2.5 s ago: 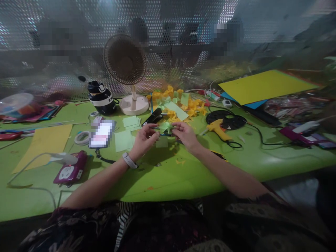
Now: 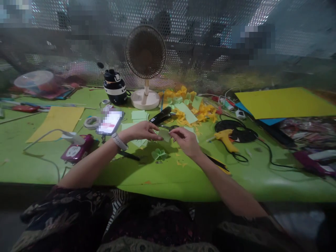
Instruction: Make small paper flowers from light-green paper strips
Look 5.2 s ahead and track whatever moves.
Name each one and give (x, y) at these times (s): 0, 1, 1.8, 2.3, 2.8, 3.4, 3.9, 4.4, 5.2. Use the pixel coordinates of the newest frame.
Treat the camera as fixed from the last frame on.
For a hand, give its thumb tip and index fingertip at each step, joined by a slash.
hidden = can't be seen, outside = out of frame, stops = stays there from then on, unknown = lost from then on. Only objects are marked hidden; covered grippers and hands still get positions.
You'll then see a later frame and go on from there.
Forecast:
small light-green paper sheet: (164, 133) (158, 130) (157, 129) (157, 128) (157, 130) (157, 130) (157, 131) (154, 129) (150, 124)
dark-handled scissors: (169, 127) (173, 129) (172, 130) (172, 130) (173, 130) (174, 131) (175, 130) (180, 131) (168, 138)
left hand: (161, 141)/(162, 133) (159, 133)/(153, 131) (158, 132)/(152, 133) (158, 132)/(153, 132) (159, 133)/(152, 131) (159, 133)/(155, 132) (159, 135)/(157, 133) (158, 133)/(156, 129) (155, 127)/(155, 128)
right hand: (170, 133)/(169, 135) (177, 134)/(178, 131) (176, 134)/(176, 131) (176, 134)/(177, 133) (177, 134)/(178, 130) (179, 134)/(178, 131) (180, 135)/(181, 134) (185, 137)/(184, 136) (161, 145)/(168, 142)

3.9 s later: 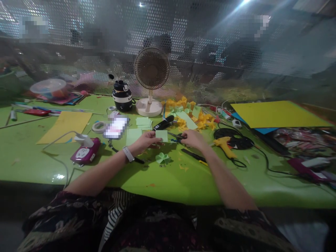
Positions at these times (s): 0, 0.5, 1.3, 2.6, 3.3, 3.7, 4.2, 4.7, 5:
small light-green paper sheet: (161, 136) (158, 134) (154, 130) (155, 131) (155, 130) (155, 130) (154, 131) (156, 133) (156, 134)
dark-handled scissors: (176, 137) (182, 137) (171, 142) stops
left hand: (163, 140)/(161, 139) (162, 138)/(160, 134) (159, 132)/(159, 133) (161, 134)/(161, 135) (160, 134)/(161, 135) (161, 134)/(161, 135) (161, 134)/(161, 134) (158, 130)/(156, 133) (160, 131)/(157, 134)
right hand: (182, 141)/(182, 140) (187, 143)/(186, 142) (165, 149)/(171, 147) stops

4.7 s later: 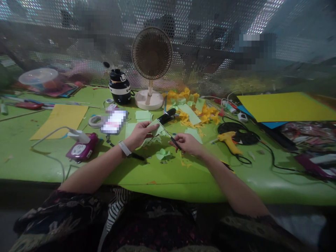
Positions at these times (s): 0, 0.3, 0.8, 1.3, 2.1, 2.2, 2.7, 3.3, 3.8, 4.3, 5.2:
small light-green paper sheet: (156, 128) (157, 129) (158, 130) (158, 131) (159, 132) (159, 132) (158, 132) (156, 136) (156, 137) stops
dark-handled scissors: (172, 139) (172, 139) (172, 139) (172, 138) (171, 138) (171, 138) (173, 137) (179, 131) (182, 128) (182, 128) (188, 128)
left hand: (159, 125)/(157, 128) (161, 126)/(158, 129) (161, 127)/(156, 130) (161, 127)/(157, 131) (158, 127)/(160, 120) (157, 127)/(160, 120) (156, 127)/(158, 121) (158, 130)/(160, 126) (159, 134)/(163, 129) (160, 133)/(163, 130) (160, 125)/(159, 130)
right hand: (166, 144)/(174, 145) (166, 143)/(174, 145) (166, 144)/(173, 145) (167, 143)/(174, 146) (165, 144)/(175, 146) (166, 144)/(175, 146) (167, 144)/(174, 145) (177, 134)/(181, 135) (180, 132)/(185, 130) (177, 131)/(178, 130) (172, 133)/(176, 134)

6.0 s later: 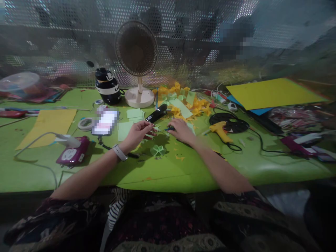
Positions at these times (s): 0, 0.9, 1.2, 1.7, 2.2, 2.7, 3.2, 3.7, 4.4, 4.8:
blue-handled quilling tool: (170, 129) (172, 126) (169, 129) (175, 125) (174, 122) (162, 131) stops
thin light-green paper strip: (154, 129) (159, 129) (158, 131) (160, 132) (159, 131) (157, 132) (156, 133) (155, 133) (153, 136) (153, 136)
left hand: (156, 124)/(153, 127) (161, 133)/(159, 133) (163, 136)/(161, 136) (162, 133)/(160, 135) (158, 129)/(157, 130) (158, 128)/(157, 128) (157, 130)/(157, 128) stops
right hand: (169, 131)/(167, 127) (159, 128)/(164, 127) (155, 131)/(161, 132) (162, 124)/(169, 127) (169, 119)/(170, 123) (159, 131)/(164, 139) (160, 132)/(163, 140) (160, 133)/(161, 139) (159, 134)/(159, 140) (158, 134)/(157, 140)

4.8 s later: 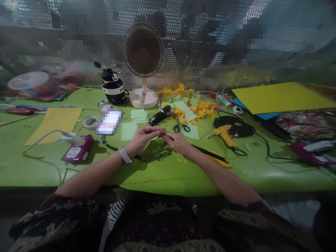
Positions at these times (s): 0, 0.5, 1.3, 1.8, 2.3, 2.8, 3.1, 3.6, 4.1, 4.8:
thin light-green paper strip: (156, 137) (156, 137) (159, 131) stops
left hand: (162, 132)/(161, 129) (162, 132)/(161, 129) (158, 127)/(155, 127) (157, 126)/(157, 126) (157, 126)/(156, 126) (157, 126)/(156, 127) stops
right hand: (161, 136)/(160, 141) (160, 136)/(159, 140) (162, 134)/(161, 134) (162, 135)/(161, 135) (162, 134)/(162, 135) (162, 134)/(161, 134) (161, 136)/(161, 136) (161, 135)/(161, 134) (159, 138)/(160, 134) (161, 136)/(160, 140)

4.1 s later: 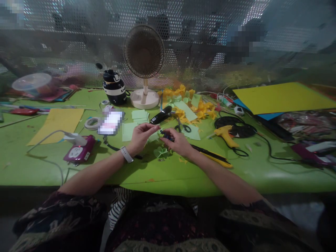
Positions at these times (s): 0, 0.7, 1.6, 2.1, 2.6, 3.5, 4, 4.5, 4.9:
blue-handled quilling tool: (166, 135) (164, 134) (165, 136) (166, 136) (173, 126) (171, 132) (179, 125) (178, 127) (167, 131)
thin light-green paper strip: (161, 132) (160, 132) (160, 132) (159, 130) (160, 131) (164, 137) (168, 133) (166, 130) (162, 130)
left hand: (159, 128)/(157, 128) (159, 129)/(158, 127) (157, 126)/(155, 127) (155, 123)/(153, 124) (157, 126)/(156, 127) (162, 133)/(162, 134) (166, 136)/(167, 134) (164, 132)/(164, 132) (159, 128)/(160, 128)
right hand: (160, 138)/(161, 134) (162, 137)/(161, 140) (162, 139)/(162, 143) (161, 141)/(167, 142) (168, 129)/(171, 133) (162, 141)/(167, 140) (168, 127)/(173, 130) (167, 127)/(170, 131) (165, 130)/(166, 137)

